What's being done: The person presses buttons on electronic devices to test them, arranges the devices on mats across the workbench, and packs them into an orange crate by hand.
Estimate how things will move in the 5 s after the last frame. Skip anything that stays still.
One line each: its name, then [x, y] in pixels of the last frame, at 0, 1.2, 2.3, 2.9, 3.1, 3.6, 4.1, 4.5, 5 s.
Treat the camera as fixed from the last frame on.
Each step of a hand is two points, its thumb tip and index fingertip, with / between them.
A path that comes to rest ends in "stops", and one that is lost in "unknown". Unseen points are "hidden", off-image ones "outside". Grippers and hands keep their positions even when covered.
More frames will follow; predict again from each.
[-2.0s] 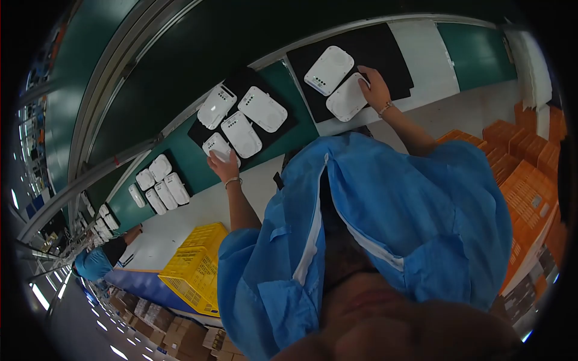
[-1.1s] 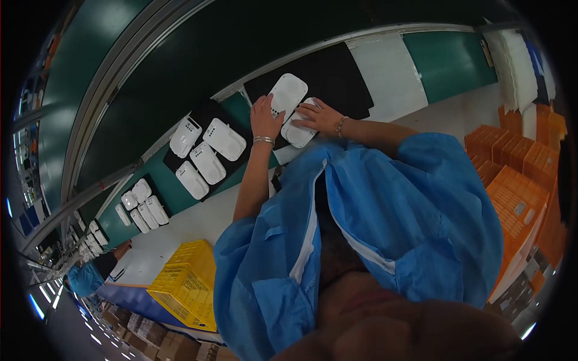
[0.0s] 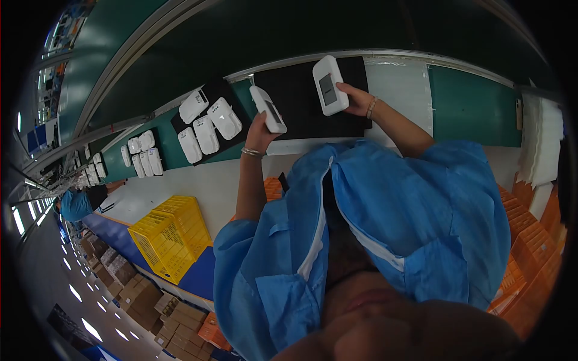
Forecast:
white rounded electronic device: [268, 110] [285, 114] [283, 110] [277, 104] stops
white rounded electronic device: [330, 86] [310, 102] [311, 100] [305, 103] stops
left hand: [263, 112]/[269, 107] [279, 134]/[273, 127] [277, 128]/[272, 118] [266, 130]/[262, 119] [268, 136]/[264, 123] [272, 133]/[268, 119] [276, 135]/[276, 120] stops
right hand: [336, 84]/[324, 83] [325, 110]/[326, 96] [329, 106]/[325, 96] [329, 117]/[319, 105] [328, 123]/[317, 111] [327, 116]/[325, 103] [331, 123]/[323, 112] [320, 133]/[307, 119] [315, 135]/[307, 117]

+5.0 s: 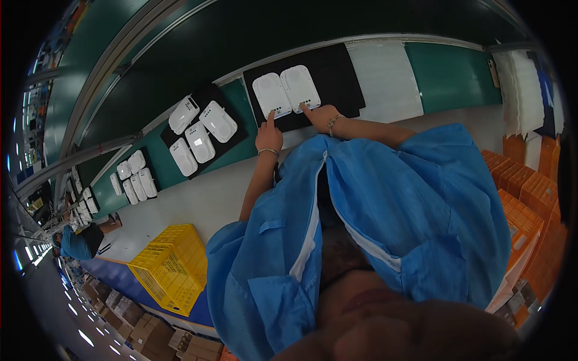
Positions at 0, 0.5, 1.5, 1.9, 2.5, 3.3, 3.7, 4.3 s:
left hand: [275, 129]/[271, 110] [276, 131]/[271, 111] [277, 131]/[270, 111] [277, 132]/[271, 111] [276, 132]/[271, 111] [276, 133]/[270, 111] [275, 137]/[265, 117] [287, 103]/[255, 92]

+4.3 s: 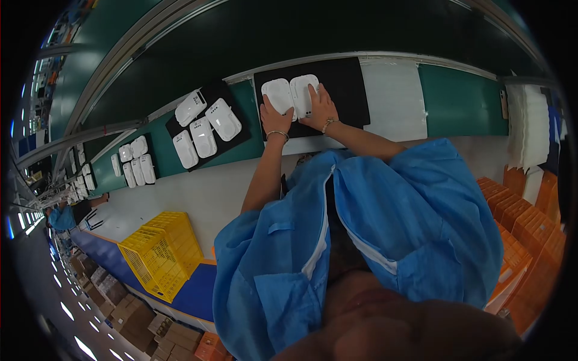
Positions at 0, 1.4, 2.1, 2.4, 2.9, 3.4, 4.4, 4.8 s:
white rounded electronic device: [306, 96] [307, 98] [313, 99] [316, 100] [320, 98] [317, 99] [321, 96] [321, 96]
left hand: [293, 111]/[263, 96] [289, 117]/[284, 113] [307, 112]/[303, 109] [306, 115]/[302, 110] [282, 115]/[279, 111] [267, 114]/[267, 113] [273, 114]/[272, 115] [274, 114]/[271, 113]
right hand: [303, 121]/[311, 84] [307, 92]/[312, 90] unknown

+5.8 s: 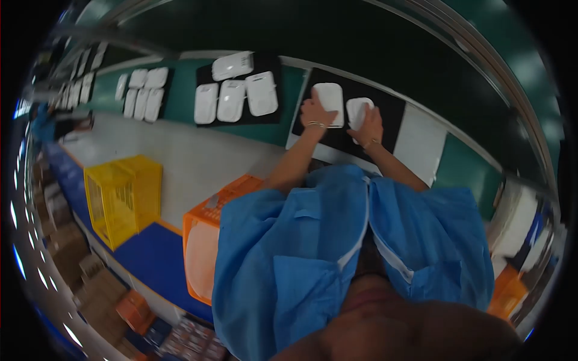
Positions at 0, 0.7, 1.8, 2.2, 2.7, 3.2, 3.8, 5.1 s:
white rounded electronic device: [328, 105] [310, 124] [224, 265] [228, 261] stops
white rounded electronic device: [360, 117] [364, 120] [210, 261] [216, 256] [219, 256] stops
left hand: [335, 114]/[312, 88] [333, 135]/[297, 116] [221, 256]/[231, 268] [229, 252]/[237, 264] [224, 265]/[224, 264] [228, 261]/[227, 260] [234, 265]/[234, 263] [227, 261]/[222, 262]
right hand: [350, 131]/[368, 104] [355, 133]/[361, 101] [215, 272]/[201, 257] [220, 258]/[205, 258] [223, 254]/[217, 263] [224, 254]/[216, 261] [228, 254]/[222, 254] [222, 251]/[215, 254]

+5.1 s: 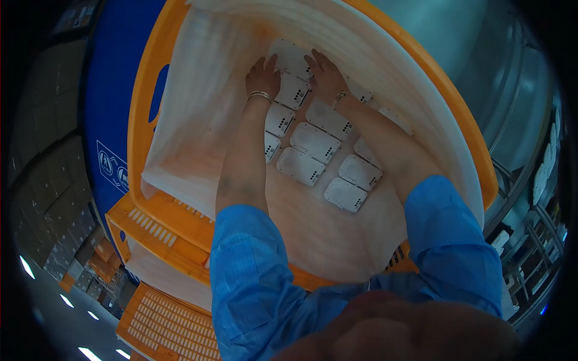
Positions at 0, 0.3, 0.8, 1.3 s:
left hand: [274, 73]/[271, 55] [229, 102]/[224, 89] [248, 99]/[245, 92] [249, 107]/[243, 101]
right hand: [313, 79]/[307, 57] [339, 74]/[332, 56] [375, 128]/[372, 118] [387, 143]/[385, 136]

